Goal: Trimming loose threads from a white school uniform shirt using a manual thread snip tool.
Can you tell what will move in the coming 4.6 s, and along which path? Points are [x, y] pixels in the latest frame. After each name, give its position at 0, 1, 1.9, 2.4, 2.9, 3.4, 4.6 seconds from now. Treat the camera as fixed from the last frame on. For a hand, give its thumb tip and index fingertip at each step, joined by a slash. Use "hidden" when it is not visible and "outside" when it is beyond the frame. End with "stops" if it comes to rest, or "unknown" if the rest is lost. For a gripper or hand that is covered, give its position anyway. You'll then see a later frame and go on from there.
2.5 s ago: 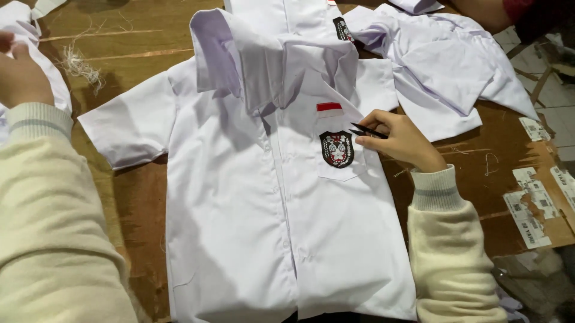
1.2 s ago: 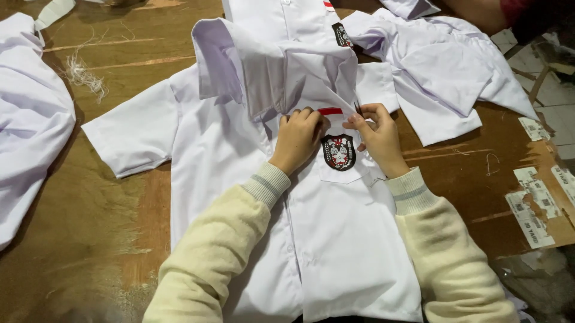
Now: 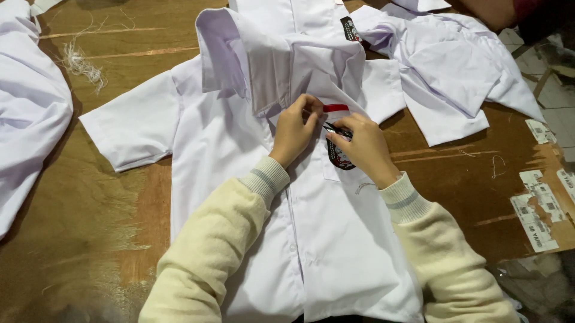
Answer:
purple and black thread snips: [340, 130] [335, 131] [343, 130] [344, 126] [343, 126] [390, 110] [393, 113]
left hand: [318, 114]/[320, 105] [322, 119]/[325, 109] [226, 35]/[224, 30] [50, 57]/[55, 51] [84, 57]/[82, 58] [190, 111]/[185, 80] [271, 171]/[256, 141]
right hand: [328, 135]/[333, 125] [327, 134]/[331, 127] [332, 132]/[338, 125] [333, 129]/[339, 122] [333, 127]/[340, 119] [369, 106]/[380, 99] [376, 117]/[385, 113]

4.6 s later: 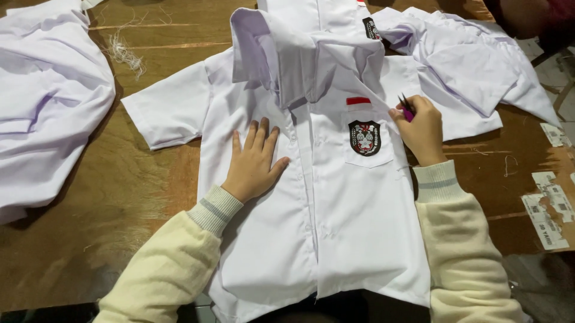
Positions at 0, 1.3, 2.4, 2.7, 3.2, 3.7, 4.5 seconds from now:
purple and black thread snips: [407, 109] [351, 247] [455, 92] [446, 104] [454, 102] [449, 104] [446, 106]
left hand: [289, 157]/[276, 129] [290, 195]/[289, 176] [311, 282]/[311, 257] [336, 242]/[347, 219] [329, 233]/[325, 229] [371, 134]/[372, 129] [385, 121]/[379, 120]
right hand: [391, 112]/[399, 109] [334, 256]/[350, 256] [437, 97]/[457, 84] [432, 99]/[449, 95] stops

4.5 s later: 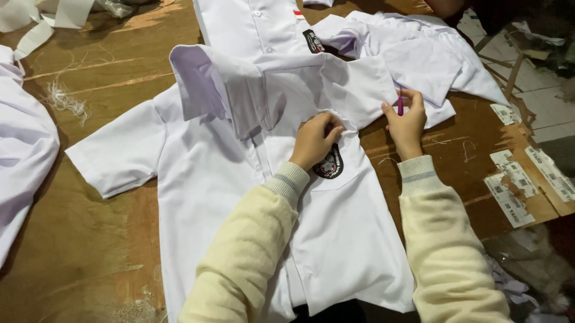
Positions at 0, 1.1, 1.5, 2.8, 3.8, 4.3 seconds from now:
purple and black thread snips: [400, 104] [352, 132] [353, 133] [354, 131] [364, 118] [379, 111]
left hand: [344, 128]/[338, 127] [333, 125]/[334, 117] [337, 124]/[335, 118] [335, 126]/[337, 118] [340, 120]/[335, 111] [337, 115]/[330, 104]
right hand: [386, 104]/[400, 92] [345, 138]/[348, 129] [342, 139]/[345, 130] [346, 135]/[348, 127] [344, 122]/[352, 112] [359, 115]/[366, 108]

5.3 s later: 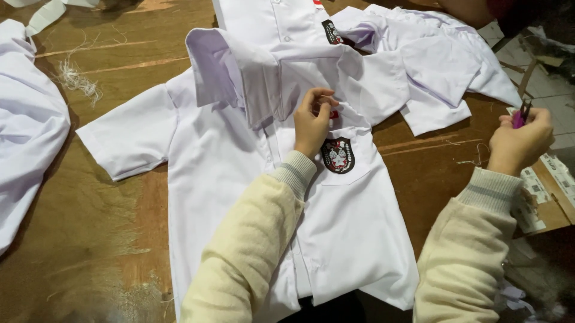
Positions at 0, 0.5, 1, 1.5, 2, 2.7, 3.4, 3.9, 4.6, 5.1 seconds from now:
purple and black thread snips: [521, 116] [405, 117] [380, 123] [367, 129] [367, 130] [372, 128] [366, 125] [367, 131] stops
left hand: [326, 103]/[332, 95] [349, 131]/[346, 126] [348, 125]/[344, 123] [349, 136]/[342, 128] [341, 140]/[342, 135] [340, 133]/[342, 130] [343, 145]/[339, 140] [345, 149]/[341, 131] [343, 139]/[340, 133] [342, 138]/[342, 133]
right hand: [510, 126]/[519, 114] [393, 109]/[396, 102] [363, 125]/[368, 115] [354, 138]/[357, 123] [356, 137]/[358, 122] [364, 133]/[363, 118] [352, 140]/[354, 118] [353, 140]/[352, 132] [353, 135]/[351, 129] [346, 135]/[344, 126]

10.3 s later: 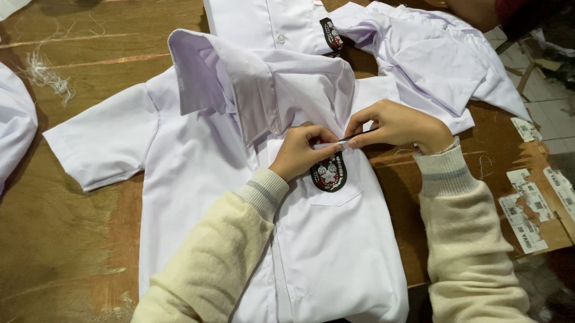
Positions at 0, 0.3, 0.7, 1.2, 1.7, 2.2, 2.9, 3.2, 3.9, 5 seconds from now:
white short-sleeved uniform shirt with badge: [266, 192] [266, 192] [266, 191] [267, 192] [268, 190] [267, 188] [265, 186] [265, 187] [268, 202] [275, 214]
purple and black thread snips: [358, 135] [362, 130] [367, 126] [436, 117] [384, 154] [398, 136] [414, 120] [407, 120] [372, 143] [328, 254]
left hand: [339, 149]/[338, 139] [340, 149]/[338, 139] [340, 150]/[338, 139] [336, 144]/[340, 130] [328, 135]/[335, 125] [326, 137]/[332, 119] [329, 140]/[336, 121] [304, 124]/[320, 128] [168, 175]/[152, 161] [200, 198]/[188, 184]
right hand: [352, 146]/[346, 141] [355, 140]/[347, 134] [358, 137]/[351, 127] [428, 122]/[409, 105] [363, 170]/[366, 159] [373, 138]/[377, 141] [395, 118]/[407, 117] [394, 118]/[408, 119] [353, 152]/[375, 144] [307, 266]/[329, 252]

